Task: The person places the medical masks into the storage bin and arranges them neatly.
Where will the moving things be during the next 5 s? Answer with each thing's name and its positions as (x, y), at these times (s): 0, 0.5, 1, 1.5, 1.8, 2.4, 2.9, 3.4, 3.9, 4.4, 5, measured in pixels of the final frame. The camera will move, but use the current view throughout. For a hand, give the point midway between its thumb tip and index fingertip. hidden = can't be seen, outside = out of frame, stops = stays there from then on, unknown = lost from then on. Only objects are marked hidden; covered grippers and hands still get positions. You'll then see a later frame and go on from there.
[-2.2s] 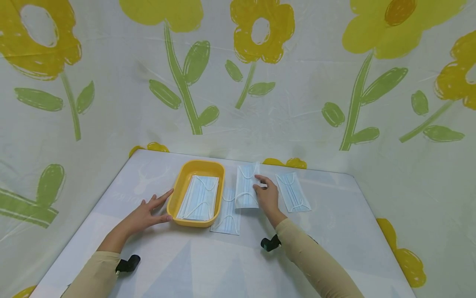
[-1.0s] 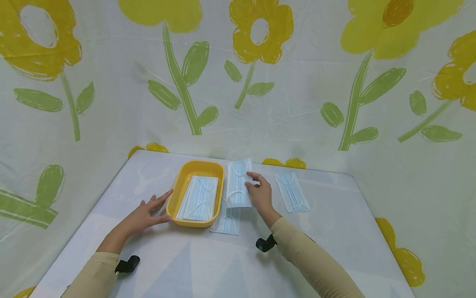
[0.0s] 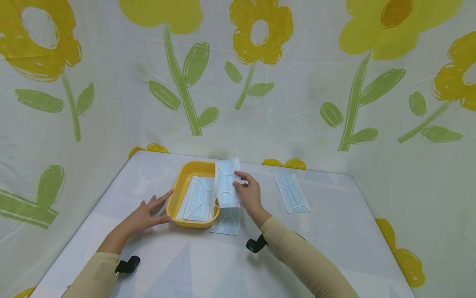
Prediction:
light blue medical mask: (228, 183) (223, 181) (214, 185) (206, 190) (200, 191) (197, 194) (198, 196) (202, 199) stops
right hand: (232, 178) (228, 176) (218, 180) (208, 183) (202, 184) (197, 187) (203, 187) (211, 185) (216, 184) (224, 186) (232, 189)

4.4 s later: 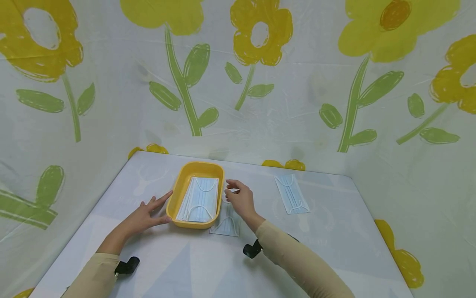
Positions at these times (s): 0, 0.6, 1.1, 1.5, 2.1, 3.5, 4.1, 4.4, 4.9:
light blue medical mask: (226, 214) (226, 214) (226, 214) (226, 214) (228, 210) (228, 211) (232, 205) (233, 203) (237, 201)
right hand: (224, 186) (232, 190) (238, 193) (239, 192) (237, 193) (234, 197) (236, 192) stops

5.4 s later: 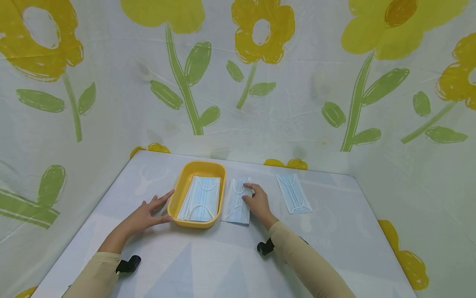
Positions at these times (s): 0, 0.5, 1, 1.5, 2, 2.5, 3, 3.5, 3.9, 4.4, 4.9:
light blue medical mask: (238, 200) (240, 199) (241, 196) (241, 193) (240, 189) (236, 188) (226, 188) (214, 190) (206, 191) (204, 193) (200, 198)
right hand: (242, 192) (245, 190) (246, 187) (246, 183) (245, 179) (241, 177) (231, 178) (219, 180) (211, 180) stops

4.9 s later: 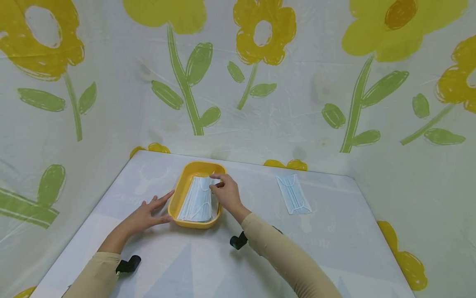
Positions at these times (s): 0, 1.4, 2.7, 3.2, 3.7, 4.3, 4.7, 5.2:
light blue medical mask: (200, 199) (220, 198) stops
right hand: (208, 182) (231, 184) (252, 190) (260, 191) (267, 191) (274, 190) (280, 190) (287, 190)

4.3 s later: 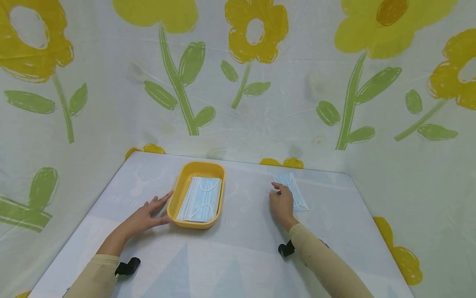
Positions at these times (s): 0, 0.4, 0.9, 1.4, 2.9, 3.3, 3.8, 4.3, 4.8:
yellow plastic storage bin: (199, 195) (200, 194) (201, 194) (203, 195) hidden (209, 195) stops
right hand: (270, 189) (276, 189) (283, 188) (289, 187) (296, 186) stops

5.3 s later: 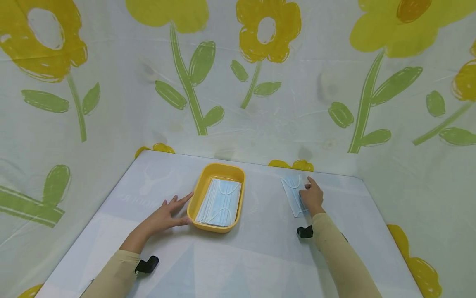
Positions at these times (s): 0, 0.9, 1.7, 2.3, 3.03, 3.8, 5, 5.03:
right hand: (306, 185) (302, 188) (300, 192) (302, 192) (301, 193) (299, 192) (293, 191) (292, 191)

